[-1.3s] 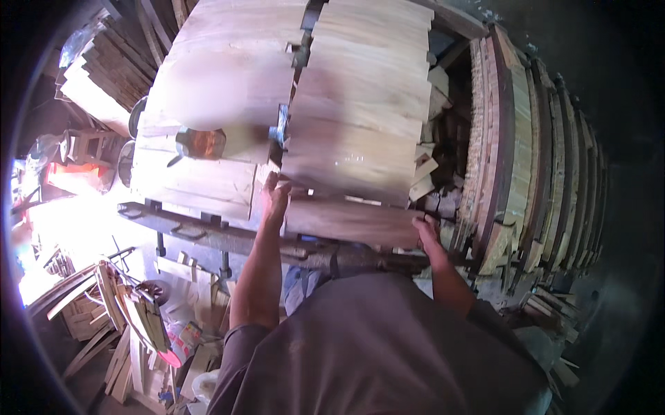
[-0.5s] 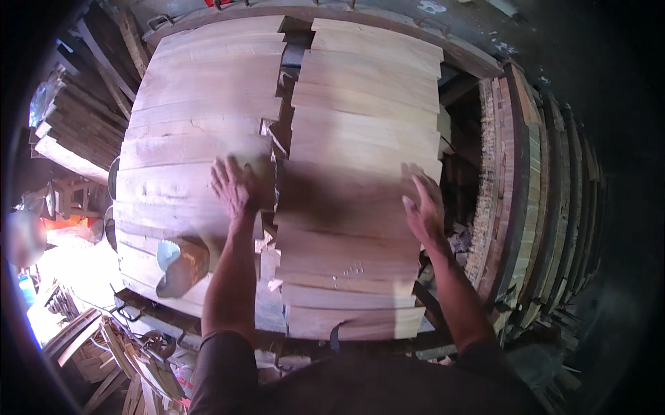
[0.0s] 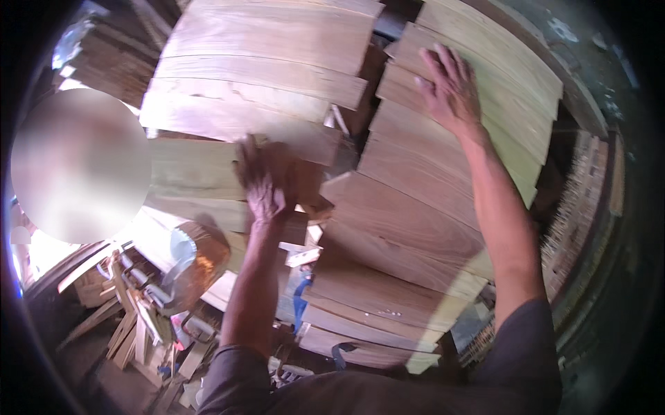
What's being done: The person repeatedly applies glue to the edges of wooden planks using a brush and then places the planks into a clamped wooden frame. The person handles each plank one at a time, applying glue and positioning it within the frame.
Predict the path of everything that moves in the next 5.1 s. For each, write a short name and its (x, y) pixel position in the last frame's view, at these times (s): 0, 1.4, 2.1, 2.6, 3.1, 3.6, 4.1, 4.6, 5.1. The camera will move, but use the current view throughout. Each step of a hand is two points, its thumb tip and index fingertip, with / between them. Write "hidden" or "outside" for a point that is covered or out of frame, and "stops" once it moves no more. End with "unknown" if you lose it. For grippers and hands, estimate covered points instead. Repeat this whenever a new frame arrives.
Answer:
medium-width pale wooden plank: (488, 60) (488, 60) (488, 60) (495, 52) (501, 62) (490, 57) (488, 56) (484, 57) (509, 67)
left hand: (292, 164)/(267, 138) (220, 120)/(198, 114) (209, 121)/(189, 116) (423, 23)/outside (453, 28)/outside (443, 29)/outside (443, 27)/outside (438, 30)/outside (432, 22)/outside
right hand: (420, 79)/(427, 52) (408, 40)/(408, 29) (530, 106)/(544, 107) (530, 106)/(554, 108) (535, 114)/(556, 114) (554, 102)/(561, 104) (552, 100)/(568, 104) (545, 101)/(545, 113) (582, 138)/(581, 127)

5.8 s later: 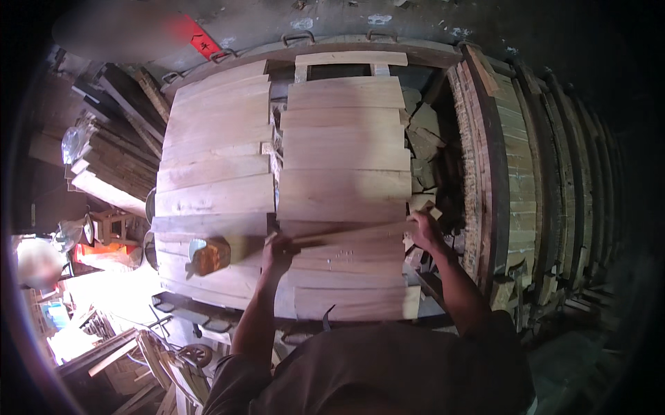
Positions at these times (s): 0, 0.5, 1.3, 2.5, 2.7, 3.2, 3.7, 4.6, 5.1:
cut plastic glue jug with handle: (209, 255) (209, 255) (209, 255) (224, 279) (229, 280) (252, 315) (269, 331) (289, 325) (268, 312)
glue brush: hidden hidden (192, 265) (229, 270) (236, 274) (271, 302) (290, 308) (332, 289) (304, 289)
left hand: (297, 251)/(291, 246) (279, 295)/(266, 281) (273, 311)/(260, 303) (227, 296)/(201, 270) (233, 295)/(209, 279) (256, 321)/(238, 313) (279, 335)/(260, 329) (299, 324)/(269, 312) (280, 310)/(252, 298)
right hand: (410, 231)/(410, 221) (416, 225)/(413, 211) (219, 270)/(207, 246) (248, 273)/(245, 268) (248, 276)/(247, 270) (282, 300)/(277, 295) (296, 306)/(297, 301) (357, 272)/(354, 278) (322, 285)/(318, 265)

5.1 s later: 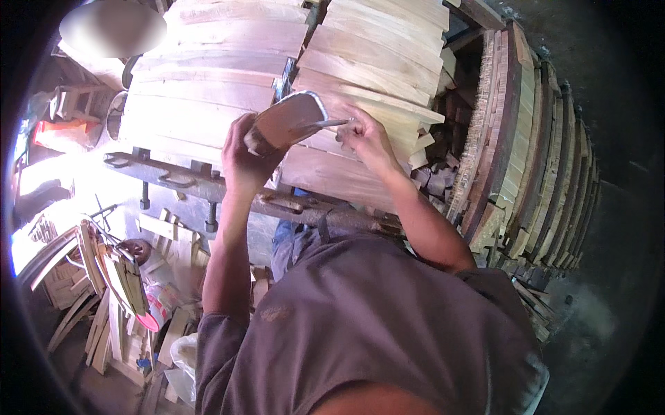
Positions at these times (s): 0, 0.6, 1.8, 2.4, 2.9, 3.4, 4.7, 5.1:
cut plastic glue jug with handle: (288, 121) (205, 115) (201, 110) stops
glue brush: (324, 124) (209, 92) (214, 86) stops
left hand: (286, 143)/(258, 116) (202, 125)/(170, 127) unknown
right hand: (339, 132)/(340, 112) (374, 148)/(372, 137) (352, 218)/(349, 208) (363, 157)/(362, 152) (358, 200)/(355, 189) (358, 214)/(357, 202) (364, 209)/(364, 195) (410, 170)/(410, 161)

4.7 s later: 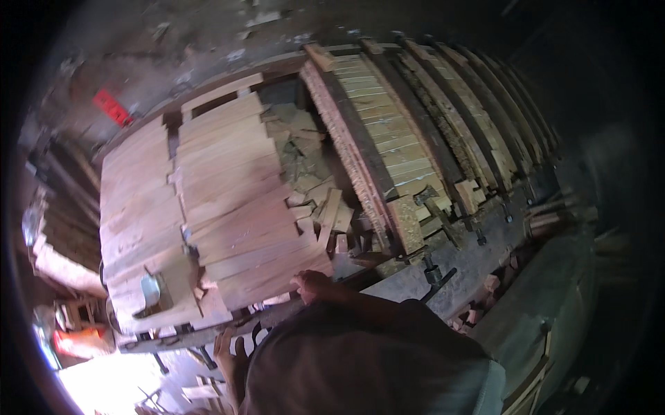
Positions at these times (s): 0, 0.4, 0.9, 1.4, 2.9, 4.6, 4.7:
medium-width pale wooden plank: (244, 213) (244, 213) (244, 213) (244, 213) (244, 213) (245, 227) (246, 225)
narrow pale wooden plank: (222, 91) (222, 91) (222, 91) (214, 97) (248, 259) (274, 288) (274, 288)
left hand: (237, 343)/(232, 332) (197, 257)/(187, 241) (222, 185)/(210, 174) (224, 183)/(213, 175) (204, 298)/(209, 294) (209, 258)/(194, 250) (210, 253)/(194, 244)
right hand: (299, 294)/(294, 283) (309, 240)/(305, 233) (275, 129)/(272, 125) (219, 96)/(221, 95) (303, 205)/(291, 204) (307, 206)/(311, 184) (304, 202)/(308, 181)

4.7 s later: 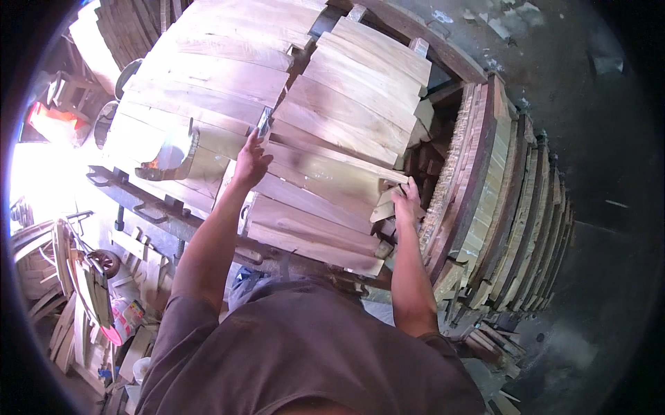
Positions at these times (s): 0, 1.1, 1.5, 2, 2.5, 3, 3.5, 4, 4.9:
medium-width pale wooden plank: (335, 168) (336, 161) (341, 183) (358, 142) (394, 48) (393, 28) stops
wide pale wooden plank: (381, 50) (381, 50) (381, 50) (381, 50) (381, 50) (381, 50) (373, 52) (378, 55) (343, 168)
left hand: (271, 156)/(261, 133) (272, 150)/(273, 147) (277, 195)/(281, 197) (278, 177)/(275, 159) (311, 156)/(307, 133) (307, 163)/(306, 137) (309, 163)/(306, 141) (310, 157)/(308, 133) (243, 204)/(239, 201)
right hand: (393, 193)/(410, 179) (340, 188)/(338, 180) (345, 199)/(344, 185) (351, 154)/(357, 148) (388, 54)/(390, 51) (381, 36)/(381, 35) (377, 34)/(383, 43) (389, 55)/(395, 47) (348, 178)/(347, 166)

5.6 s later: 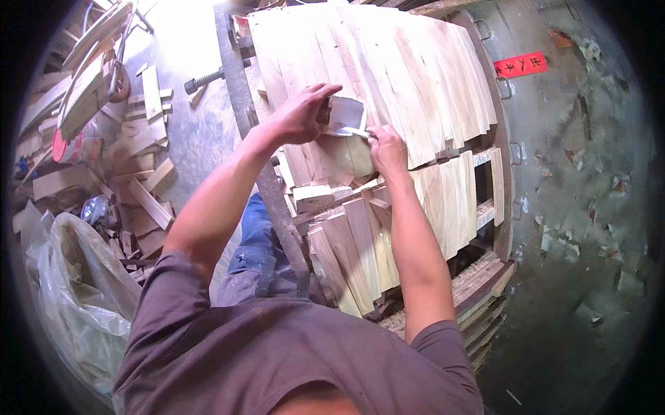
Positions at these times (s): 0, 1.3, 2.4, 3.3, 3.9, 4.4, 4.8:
glue brush: (355, 132) (362, 127) (415, 229) (430, 282) (439, 302) (426, 280) (406, 229)
left hand: (324, 125)/(339, 87) (323, 118)/(319, 81) (319, 219)/(319, 204) (307, 213)/(307, 196) (304, 209)/(304, 193) (306, 213)/(306, 198) (313, 219)/(312, 205)
right hand: (373, 144)/(370, 127) (387, 137)/(381, 135) (434, 232)/(429, 232) (440, 287)/(439, 286) (449, 314)/(449, 312) (435, 288)/(431, 286) (422, 232)/(414, 233)

